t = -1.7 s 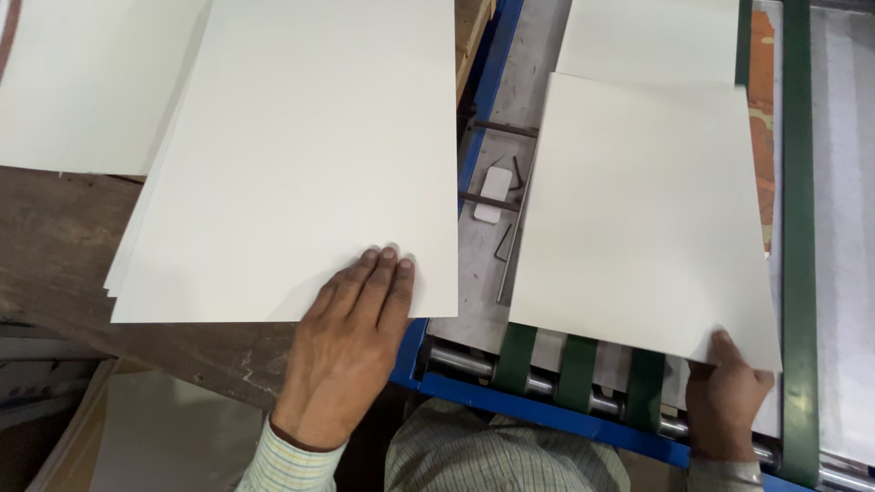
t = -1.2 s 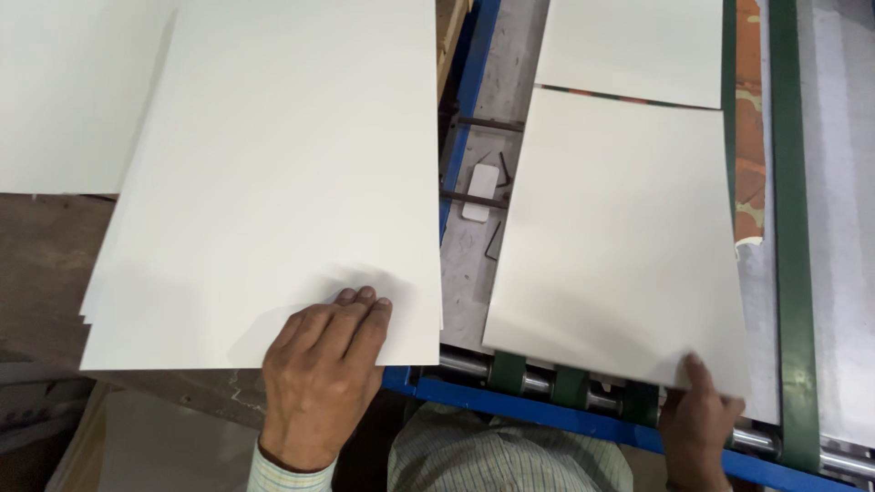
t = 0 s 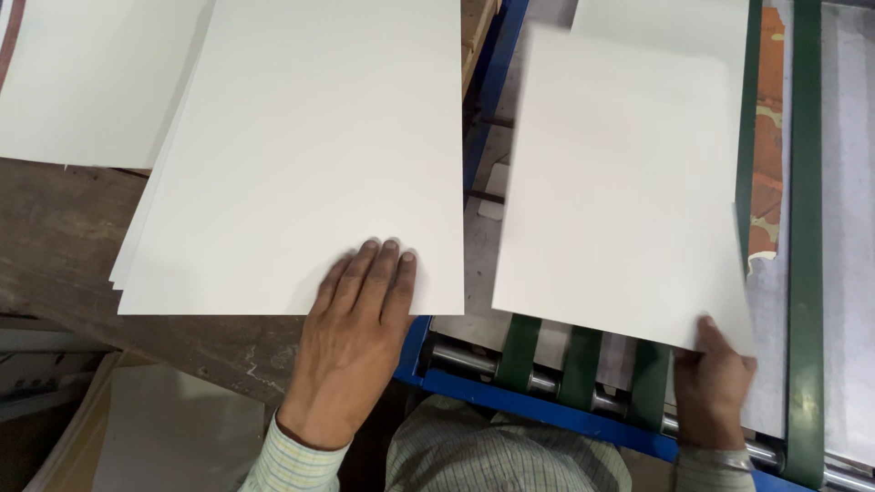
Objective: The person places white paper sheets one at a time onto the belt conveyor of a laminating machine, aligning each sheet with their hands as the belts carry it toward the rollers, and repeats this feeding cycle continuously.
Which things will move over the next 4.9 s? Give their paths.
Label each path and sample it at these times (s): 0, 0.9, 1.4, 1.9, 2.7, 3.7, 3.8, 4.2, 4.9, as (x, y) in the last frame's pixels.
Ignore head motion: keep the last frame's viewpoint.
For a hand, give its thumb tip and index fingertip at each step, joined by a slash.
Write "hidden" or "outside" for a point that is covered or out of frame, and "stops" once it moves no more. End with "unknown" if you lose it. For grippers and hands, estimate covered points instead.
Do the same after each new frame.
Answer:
white paper sheet: (625, 184) (640, 178) (673, 18) (673, 18) (673, 18) hidden hidden hidden hidden
white paper sheet: (314, 144) (310, 155) (441, 177) (646, 217) (643, 191) (711, 21) (711, 21) (711, 21) hidden
white paper sheet: hidden hidden (224, 162) (224, 162) (313, 150) (670, 264) (659, 292) (664, 246) outside
white paper sheet: hidden hidden hidden hidden hidden (317, 142) (317, 142) (326, 146) (352, 161)
left hand: (406, 311)/(402, 259) (377, 330)/(389, 282) (556, 384)/(542, 320) (409, 308)/(403, 261) (397, 327)/(405, 287) (408, 301)/(405, 256) (397, 299)/(402, 262) (382, 322)/(394, 292) (436, 321)/(441, 268)
right hand: (709, 319)/(717, 313) (680, 305)/(671, 292) (593, 336)/(568, 305) (735, 343)/(738, 335) (686, 290)/(674, 276) (733, 372)/(745, 359) (719, 407)/(739, 391) (697, 359)/(709, 344) (597, 334)/(560, 303)

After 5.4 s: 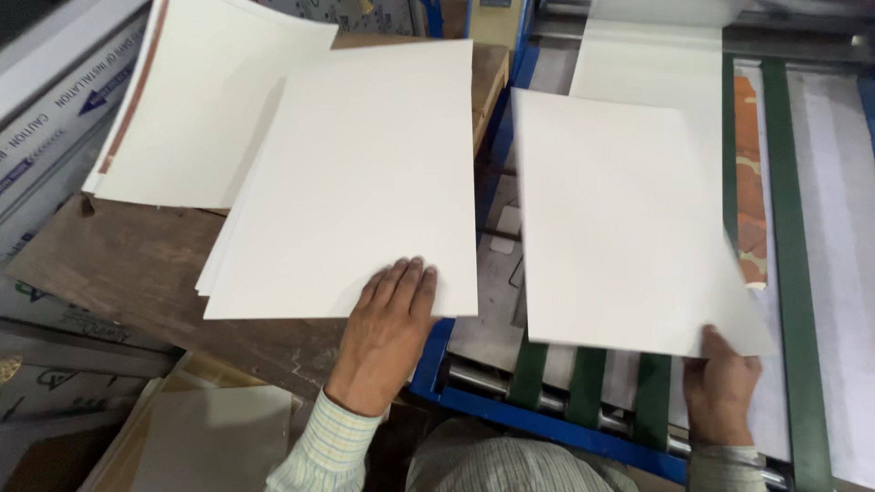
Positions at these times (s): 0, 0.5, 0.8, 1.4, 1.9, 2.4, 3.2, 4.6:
white paper sheet: (629, 225) (633, 291) (641, 231) (622, 113) (622, 113) (622, 113) (622, 113) hidden
white paper sheet: (358, 184) (369, 185) (367, 186) (463, 219) (640, 268) (630, 270) (619, 168) (619, 168)
white paper sheet: hidden hidden hidden (363, 192) (363, 192) (363, 192) (416, 207) (636, 208)
white paper sheet: hidden hidden hidden hidden hidden hidden (259, 225) (362, 183)
left hand: (433, 314)/(426, 269) (407, 333)/(420, 301) (406, 337)/(418, 306) (534, 368)/(544, 327) outside/(635, 491) (414, 332)/(417, 285) (499, 355)/(505, 305) (407, 340)/(415, 307)
right hand: (707, 326)/(721, 306) (696, 414)/(706, 404) (691, 316)/(697, 309) (582, 352)/(559, 327) (727, 384)/(734, 367) (699, 387)/(719, 391) (585, 341)/(559, 318) (668, 310)/(653, 303)

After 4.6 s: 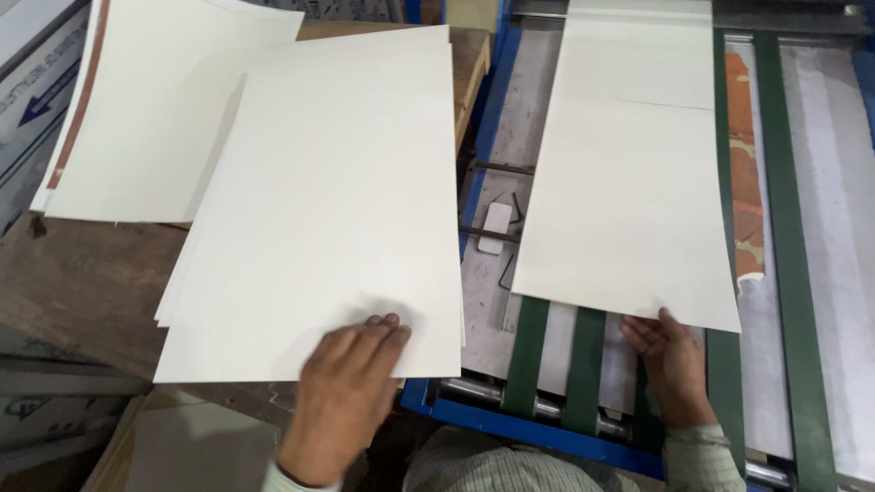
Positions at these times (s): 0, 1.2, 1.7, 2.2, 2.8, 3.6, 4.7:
white paper sheet: (629, 205) (622, 67) (622, 67) hidden hidden hidden hidden
white paper sheet: (328, 198) (626, 285) (630, 208) (617, 68) (617, 68) (617, 68) hidden
white paper sheet: hidden (328, 193) (329, 198) (374, 202) (630, 238) (624, 210) (616, 88)
white paper sheet: hidden hidden hidden (206, 233) (206, 233) (324, 193) (621, 281)
left hand: (390, 363)/(396, 328) (395, 342)/(401, 316) (381, 365)/(395, 318) (448, 358)/(455, 304) (403, 339)/(402, 306) (382, 351)/(391, 308) (418, 318)/(400, 281)
right hand: (664, 308)/(648, 299) (708, 409)/(725, 392) (685, 303)/(686, 290) (572, 356)/(538, 325) (720, 346)/(723, 339) (670, 311)/(651, 304) (718, 402)/(732, 380)

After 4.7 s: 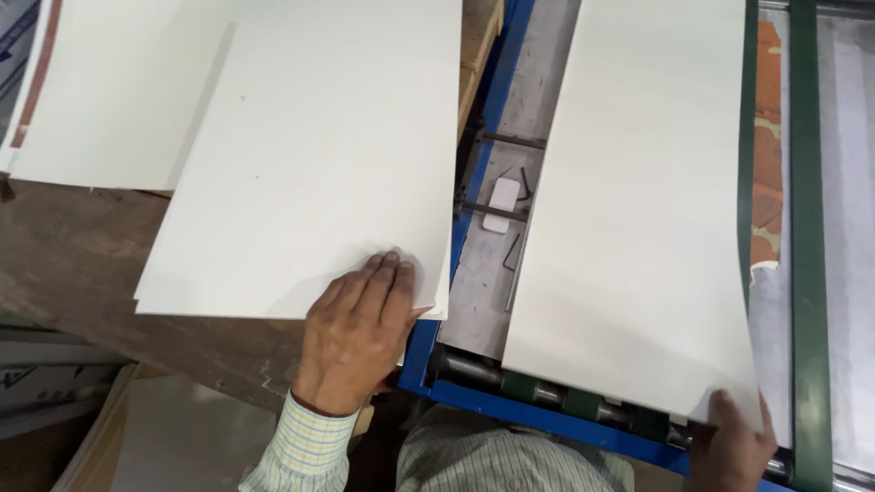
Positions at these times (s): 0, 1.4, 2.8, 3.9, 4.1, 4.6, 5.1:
white paper sheet: (633, 267) (688, 90) (688, 90) hidden hidden hidden hidden
white paper sheet: (321, 150) (571, 197) (669, 44) (669, 44) (669, 44) hidden hidden
white paper sheet: hidden (316, 153) (427, 183) (642, 242) (642, 216) (667, 45) (667, 45)
white paper sheet: hidden hidden (223, 176) (324, 157) (321, 158) (430, 190) (626, 232)
left hand: (421, 304)/(403, 265) (449, 335)/(419, 270) (498, 358)/(504, 300) (396, 327)/(406, 293) (398, 337)/(409, 293) (531, 363)/(525, 307) outside/(573, 431)
right hand: (722, 391)/(736, 370) (682, 313)/(686, 290) (594, 350)/(567, 315) (708, 362)/(725, 368) (689, 319)/(684, 305) (599, 354)/(569, 322) (727, 361)/(736, 347)

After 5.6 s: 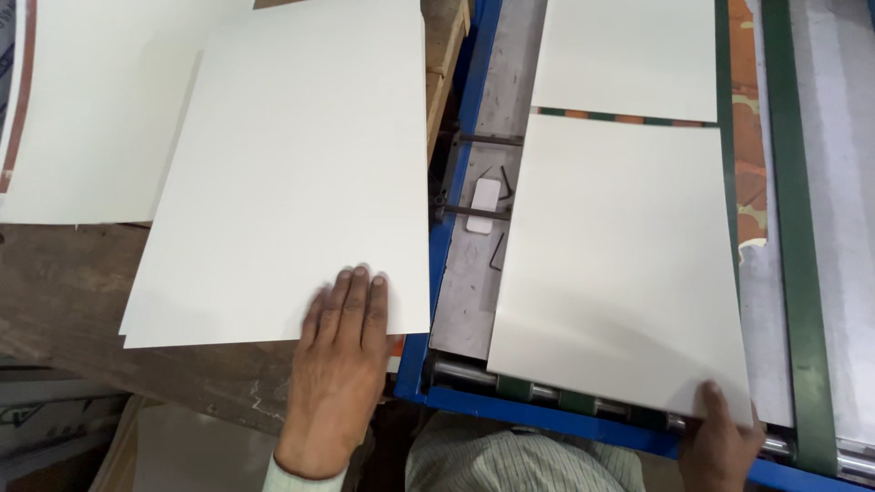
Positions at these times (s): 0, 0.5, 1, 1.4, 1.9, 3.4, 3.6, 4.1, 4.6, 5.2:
white paper sheet: (622, 257) (522, 161) (522, 161) (522, 161) (522, 161) hidden hidden hidden hidden hidden
white paper sheet: (298, 164) (289, 182) (274, 198) (530, 183) (619, 240) (642, 48) (642, 48) hidden hidden hidden
white paper sheet: hidden hidden hidden (248, 203) (298, 186) (643, 243) (622, 260) (627, 174) (630, 57) (630, 57)
white paper sheet: hidden hidden hidden hidden hidden (300, 167) (299, 170) (293, 174) (425, 200) (631, 254)
white paper sheet: hidden hidden hidden hidden hidden hidden hidden hidden (215, 187) (289, 169)
left hand: (393, 336)/(382, 282) (374, 357)/(374, 311) (363, 330)/(359, 291) (463, 383)/(433, 322) (373, 355)/(371, 306) (372, 327)/(379, 288) (372, 331)/(381, 296) (380, 349)/(381, 294) (547, 386)/(530, 322) (380, 325)/(377, 285)
right hand: (713, 385)/(723, 376) (660, 299)/(639, 296) (580, 334)/(551, 321) (639, 307)/(642, 281) (710, 355)/(723, 351) (726, 353)/(735, 346) (703, 378)/(716, 367) (659, 287)/(641, 281) (574, 333)/(555, 300) (721, 370)/(725, 356)

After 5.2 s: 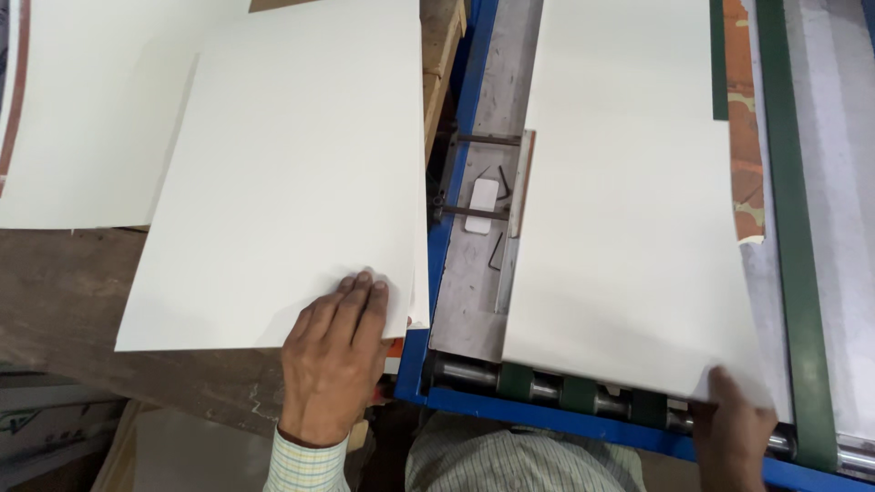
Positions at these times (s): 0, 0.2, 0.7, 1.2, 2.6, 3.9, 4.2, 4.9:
white paper sheet: (629, 253) (618, 263) (622, 170) (636, 109) (636, 109) hidden hidden hidden
white paper sheet: (287, 171) (295, 177) (291, 177) (436, 204) (662, 12) (662, 12) (662, 12) hidden
white paper sheet: hidden hidden hidden (220, 186) (288, 185) (625, 244) (633, 197) (664, 91)
white paper sheet: hidden hidden hidden hidden hidden (293, 188) (292, 188) (495, 207)
left hand: (379, 326)/(376, 286) (377, 333)/(384, 302) (364, 349)/(367, 296) (531, 388)/(513, 322) (349, 335)/(354, 285) (369, 339)/(376, 294) (361, 345)/(372, 293) (471, 362)/(444, 297)
right hand: (721, 367)/(724, 354) (706, 383)/(715, 374) (655, 290)/(634, 286) (587, 317)/(576, 287) (630, 299)/(611, 296) (711, 344)/(713, 340) (677, 285)/(661, 278) (613, 312)/(615, 292)

